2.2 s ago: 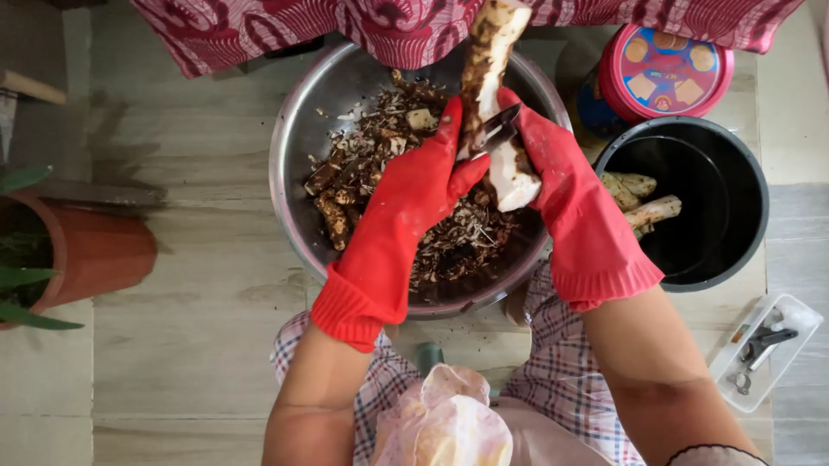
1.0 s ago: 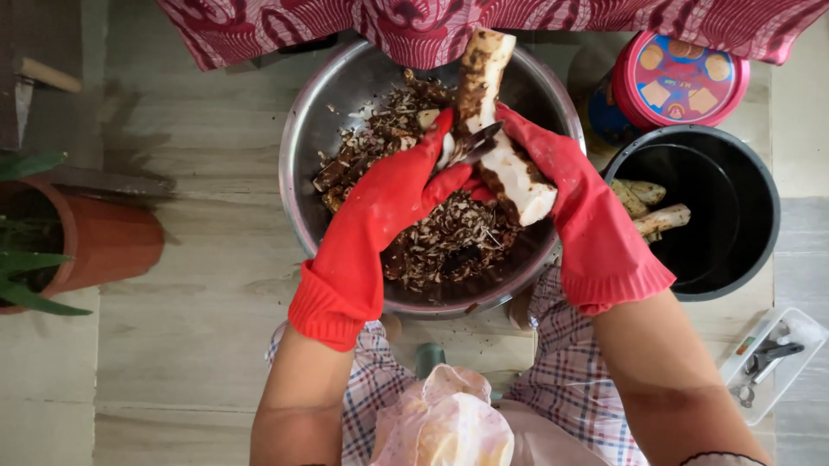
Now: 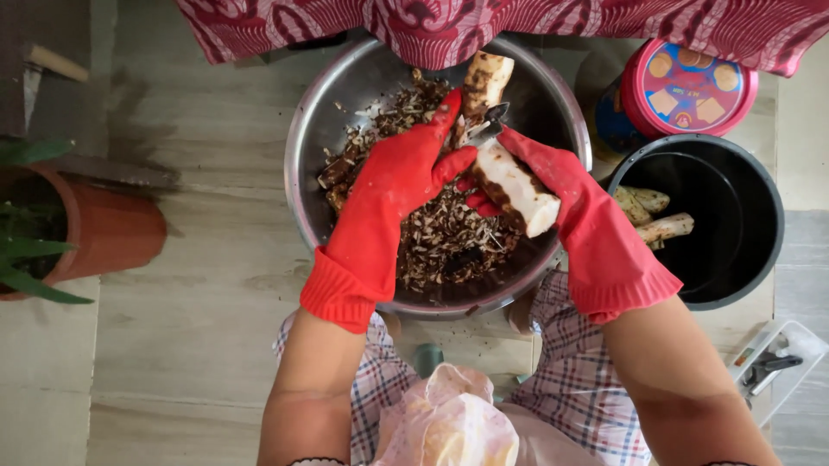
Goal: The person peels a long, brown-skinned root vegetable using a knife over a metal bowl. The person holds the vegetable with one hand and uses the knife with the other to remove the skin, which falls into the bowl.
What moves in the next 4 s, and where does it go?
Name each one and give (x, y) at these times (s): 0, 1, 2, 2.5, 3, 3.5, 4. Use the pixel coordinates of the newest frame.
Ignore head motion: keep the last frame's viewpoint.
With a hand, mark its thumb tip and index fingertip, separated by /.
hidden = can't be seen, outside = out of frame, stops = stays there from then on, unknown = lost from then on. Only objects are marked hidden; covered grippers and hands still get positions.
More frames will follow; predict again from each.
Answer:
long brown-skinned root vegetable: (490, 153) (503, 155) (508, 118) (574, 101) (568, 118) (566, 115) (561, 124)
yellow-handled peeling knife: (482, 127) (488, 126) (415, 140) (506, 122) (488, 115) (500, 120) (496, 107)
left hand: (473, 152)/(458, 87) (488, 145)/(469, 112) (436, 89)/(435, 89) (501, 161)/(442, 85) (494, 135)/(452, 85) (496, 153)/(447, 88) (501, 142)/(456, 82)
right hand: (486, 143)/(462, 154) (511, 123)/(485, 152) (519, 94)/(503, 67) (555, 73)/(537, 75) (532, 99)/(554, 89) (520, 101)/(549, 79) (525, 106)/(552, 94)

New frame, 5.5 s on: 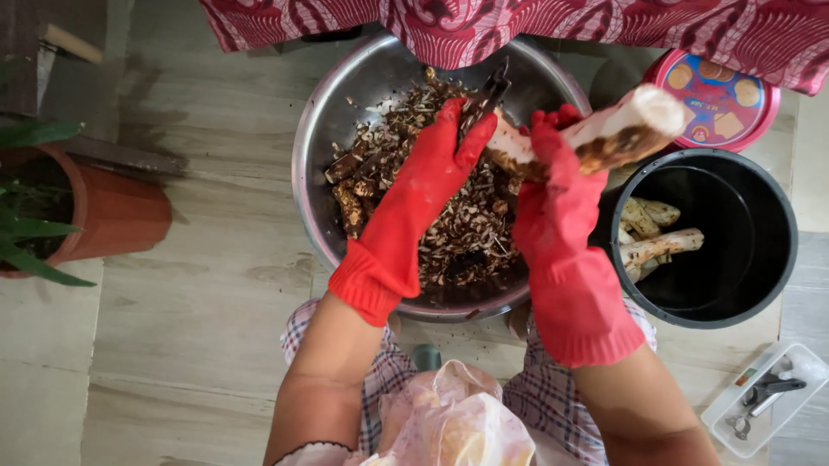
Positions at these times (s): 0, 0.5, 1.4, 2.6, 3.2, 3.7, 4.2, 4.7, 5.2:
yellow-handled peeling knife: (486, 98) (507, 120) (500, 131) (485, 111) (480, 116) (509, 123) (484, 103) (480, 103) (520, 157)
left hand: (499, 127)/(475, 101) (507, 157)/(474, 100) (499, 171)/(472, 93) (491, 136)/(484, 89) (485, 143)/(476, 101) (503, 162)/(467, 79) (496, 144)/(480, 93) (489, 134)/(475, 90) (519, 184)/(470, 122)
right hand: (536, 125)/(563, 112) (530, 133)/(569, 107) (556, 125)/(576, 109) (535, 111)/(580, 103) (557, 140)/(594, 114) (575, 118)/(579, 106) (586, 116)/(585, 105) (579, 108)/(578, 100) (574, 110)/(565, 107)

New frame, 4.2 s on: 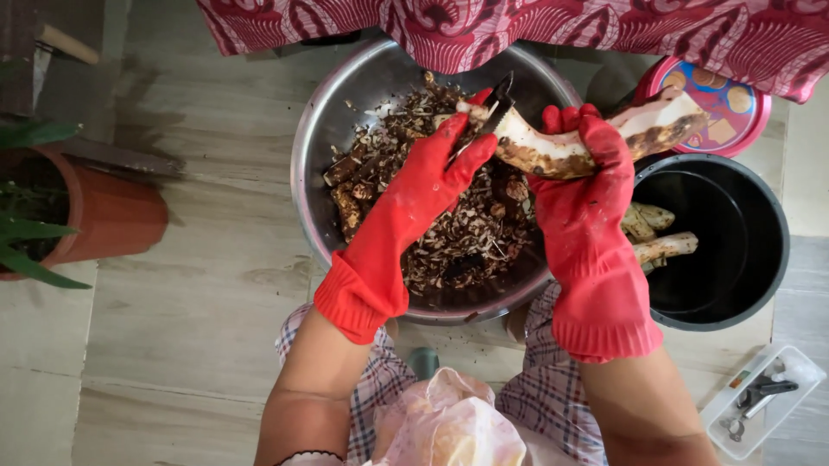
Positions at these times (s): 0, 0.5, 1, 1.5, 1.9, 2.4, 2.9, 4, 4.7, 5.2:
long brown-skinned root vegetable: (570, 151) (570, 150) (563, 154) (561, 155) (552, 162) (552, 160) (566, 159) (554, 163) (546, 164) (544, 164)
yellow-handled peeling knife: (490, 109) (485, 108) (523, 162) (511, 138) (488, 122) (513, 126) (531, 158) (514, 135) (507, 138) (498, 136)
left hand: (501, 149)/(484, 98) (495, 139)/(480, 96) (522, 189)/(473, 127) (517, 165)/(475, 103) (504, 142)/(464, 103) (511, 162)/(468, 98) (527, 194)/(482, 119) (502, 166)/(470, 89) (506, 158)/(473, 91) (497, 163)/(469, 93)
right hand: (587, 122)/(586, 111) (581, 115)/(580, 106) (576, 117)/(567, 114) (576, 120)/(573, 119) (560, 131)/(559, 128) (568, 129)/(562, 126) (577, 129)/(579, 127) (573, 134)/(570, 133) (561, 136)/(559, 141) (561, 135)/(553, 137)

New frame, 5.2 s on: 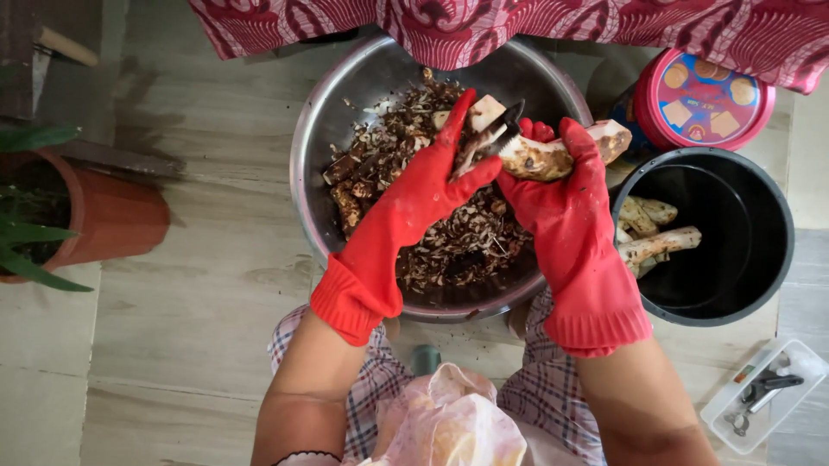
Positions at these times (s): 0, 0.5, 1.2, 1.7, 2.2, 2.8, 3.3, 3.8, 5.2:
yellow-handled peeling knife: (497, 131) (490, 123) (484, 105) (514, 136) (519, 134) (475, 104) (510, 113) (514, 117) (525, 133)
left hand: (496, 158)/(468, 87) (493, 152)/(481, 86) (486, 140)/(478, 91) (504, 149)/(480, 100) (490, 108)/(509, 122) (496, 111)/(481, 86) (507, 147)/(482, 84) (514, 149)/(487, 73) (533, 172)/(497, 102)
right hand: (562, 129)/(553, 130) (573, 121)/(564, 123) (579, 113)/(542, 127) (582, 127)/(515, 111) (591, 135)/(539, 122) (576, 140)/(522, 125) (579, 131)/(533, 125) (570, 131)/(527, 126) (579, 140)/(511, 129)

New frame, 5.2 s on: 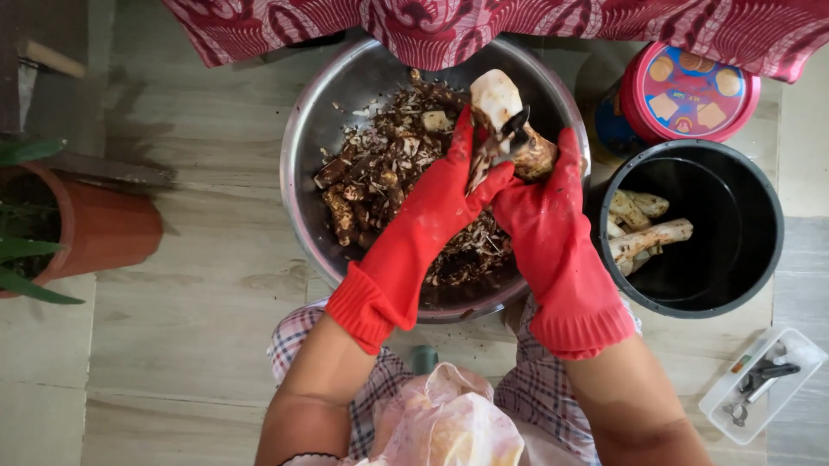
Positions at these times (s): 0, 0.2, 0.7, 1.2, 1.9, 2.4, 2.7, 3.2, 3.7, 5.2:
long brown-skinned root vegetable: (531, 153) (514, 156) (464, 130) (472, 144) (478, 173) (472, 188) (467, 190) stops
yellow-handled peeling knife: (508, 132) (462, 83) (392, 98) (421, 88) (434, 128) (440, 142) (432, 138) (433, 129) (471, 140) (443, 111)
left hand: (517, 171)/(479, 102) (473, 109)/(465, 92) (438, 87)/(412, 60) (452, 123)/(435, 91) (424, 165)/(426, 157) (420, 168)/(424, 173) (423, 164)/(421, 161) (429, 156)/(430, 156) (444, 138)/(445, 155) (431, 145)/(430, 125)
right hand: (562, 137)/(496, 128) (553, 136)/(489, 131) (511, 130)/(444, 154) (444, 179)/(459, 125) (433, 209)/(458, 163) (439, 214)/(449, 186) (435, 214)/(445, 184) (424, 220)/(456, 167) (416, 209)/(437, 174) (428, 198)/(452, 159)

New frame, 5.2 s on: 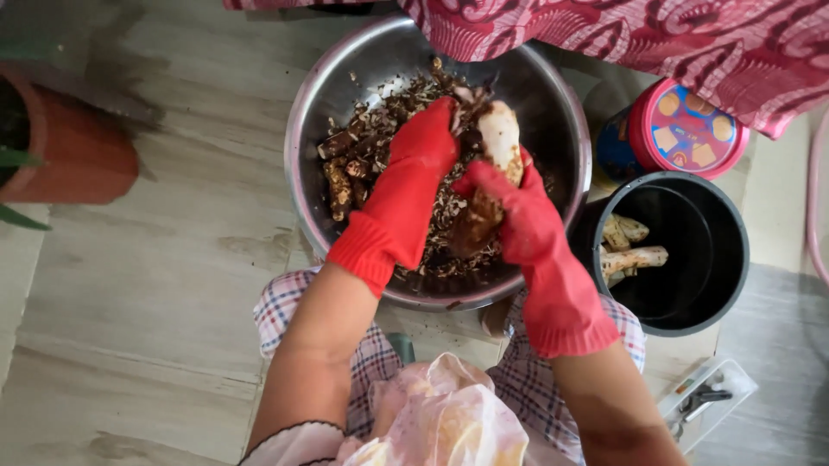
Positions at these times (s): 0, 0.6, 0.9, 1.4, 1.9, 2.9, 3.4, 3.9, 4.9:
long brown-skinned root vegetable: (499, 171) (496, 190) (501, 186) (498, 189) (498, 179) (506, 209) (508, 210) (516, 216) (526, 215)
yellow-handled peeling knife: (474, 101) (520, 150) (506, 137) (510, 133) (496, 133) (516, 157) (489, 144) (460, 108) (471, 106)
left hand: (456, 132)/(457, 112) (468, 159)/(478, 154) (473, 156)/(480, 156) (474, 139)/(475, 140) (458, 141)/(477, 158) (481, 171)/(477, 164) (465, 138)/(466, 144) (444, 143)/(445, 126) (475, 114)/(469, 106)
right hand: (463, 177)/(485, 145) (470, 157)/(518, 128) (481, 161)/(520, 132) (483, 173)/(517, 135) (483, 187)/(510, 149) (551, 124)/(510, 141) (558, 131)/(506, 159) (549, 130)/(500, 162) (577, 128)/(502, 119)

